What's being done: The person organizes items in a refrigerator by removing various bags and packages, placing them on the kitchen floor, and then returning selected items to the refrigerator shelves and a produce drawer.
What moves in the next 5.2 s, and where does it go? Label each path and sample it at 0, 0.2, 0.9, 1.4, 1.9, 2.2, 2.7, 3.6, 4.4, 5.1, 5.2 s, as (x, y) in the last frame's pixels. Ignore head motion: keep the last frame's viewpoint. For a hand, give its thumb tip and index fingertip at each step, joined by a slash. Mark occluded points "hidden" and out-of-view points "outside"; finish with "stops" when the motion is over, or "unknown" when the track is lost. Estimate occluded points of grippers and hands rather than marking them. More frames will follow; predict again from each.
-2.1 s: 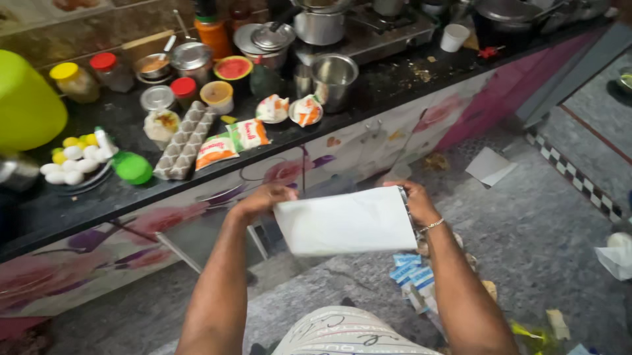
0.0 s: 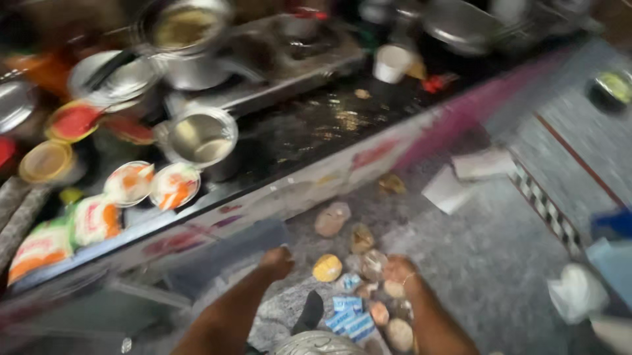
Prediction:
left hand: (294, 261)/(290, 254) (247, 283)/(241, 279) outside outside outside outside outside outside outside outside outside
right hand: (386, 250)/(385, 251) (337, 274)/(337, 274) outside outside outside outside outside outside outside outside outside

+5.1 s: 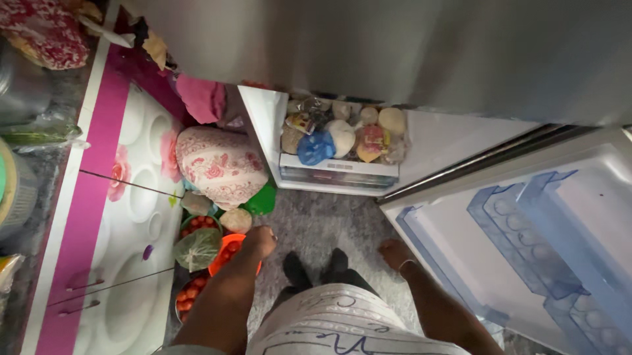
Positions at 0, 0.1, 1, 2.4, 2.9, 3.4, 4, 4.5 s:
blue plastic bag: (316, 147) (316, 147) (317, 144) (369, 270) outside outside outside outside
white bag of flour: (341, 137) (341, 137) (334, 138) (425, 313) outside outside outside outside
left hand: (275, 237)/(270, 239) (276, 236)/(271, 236) (322, 147)/(323, 135) (371, 270)/(379, 274) outside outside outside outside
right hand: (378, 249)/(378, 249) (375, 243)/(376, 242) (336, 138)/(338, 123) (444, 339)/(458, 333) outside outside outside outside

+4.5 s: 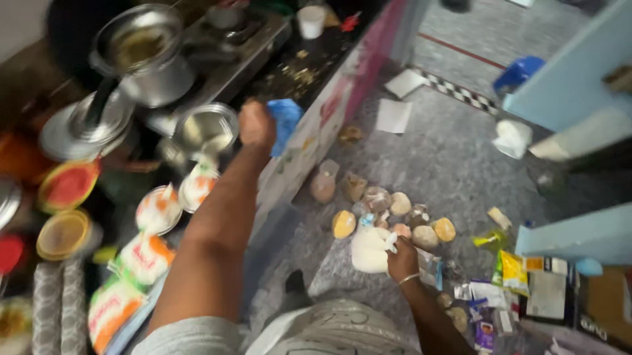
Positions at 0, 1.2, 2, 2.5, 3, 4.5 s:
blue plastic bag: (282, 123) (254, 100) hidden hidden hidden hidden
white bag of flour: (371, 249) (379, 255) (319, 216) stops
left hand: (260, 108)/(262, 113) (381, 254)/(383, 236) (314, 216)/(315, 217) (334, 259)/(337, 250) (418, 316)/(430, 317) outside
right hand: (387, 249)/(389, 241) (379, 249)/(384, 242) (322, 225)/(319, 210) (358, 258)/(359, 249) outside outside

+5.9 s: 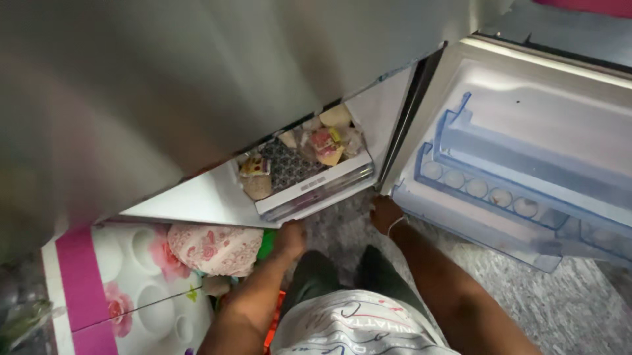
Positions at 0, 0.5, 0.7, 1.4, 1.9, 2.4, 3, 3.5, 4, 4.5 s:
small silver and yellow sachet: (254, 166) (254, 166) (263, 168) (283, 179) (394, 245) (492, 345) outside outside outside outside
pink and yellow packet: (326, 141) (326, 141) (326, 141) (331, 171) (418, 284) outside outside outside outside outside
left hand: (304, 230)/(303, 226) (266, 192)/(263, 187) (272, 181)/(263, 168) (268, 178)/(270, 175) (381, 247)/(389, 242) outside outside outside outside outside
right hand: (372, 211)/(374, 201) (355, 204)/(354, 196) (345, 164)/(347, 155) (336, 176)/(344, 177) (421, 293)/(432, 299) outside outside outside outside outside

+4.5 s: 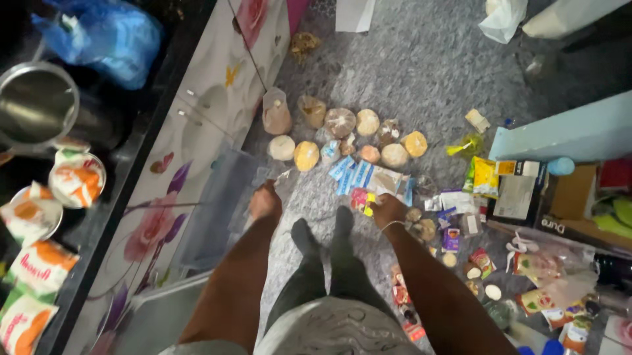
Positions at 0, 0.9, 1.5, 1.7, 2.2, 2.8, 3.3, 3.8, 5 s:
small silver and yellow sachet: (282, 177) (310, 136) stops
pink and yellow packet: (362, 201) (333, 148) hidden hidden hidden hidden hidden hidden hidden
left hand: (270, 189)/(273, 183) (318, 177)/(318, 174) (291, 167)/(291, 157) (293, 184)/(296, 173) (410, 211)/(414, 201) outside outside outside outside
right hand: (368, 206)/(379, 202) (337, 149)/(344, 144) (351, 164)/(354, 165) (369, 196)/(371, 196) (472, 325)/(492, 324) outside outside outside outside

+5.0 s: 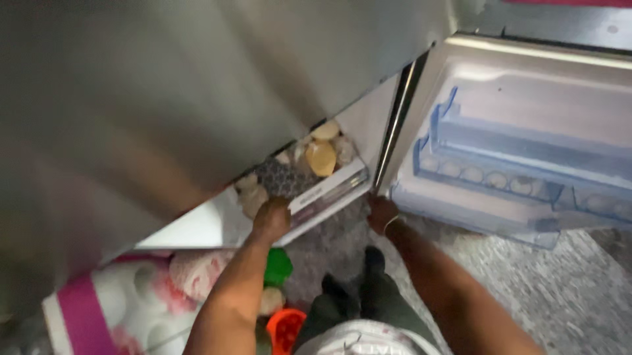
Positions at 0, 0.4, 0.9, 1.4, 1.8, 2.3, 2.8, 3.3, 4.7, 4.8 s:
bag of yellow grain: (321, 158) (321, 158) (314, 161) (347, 228) (453, 305) outside outside outside outside outside
small clear bag of brown spice: (301, 158) (301, 158) (299, 162) (300, 229) (371, 243) (543, 338) outside outside outside outside
left hand: (286, 209)/(288, 200) (296, 174)/(298, 163) (295, 171)/(293, 159) (289, 213)/(299, 213) (366, 243)/(369, 231) (560, 352)/(579, 345) outside outside outside outside
right hand: (368, 214)/(371, 198) (336, 176)/(336, 170) (319, 154)/(318, 152) (350, 224)/(357, 210) (462, 312)/(470, 301) outside outside outside outside outside

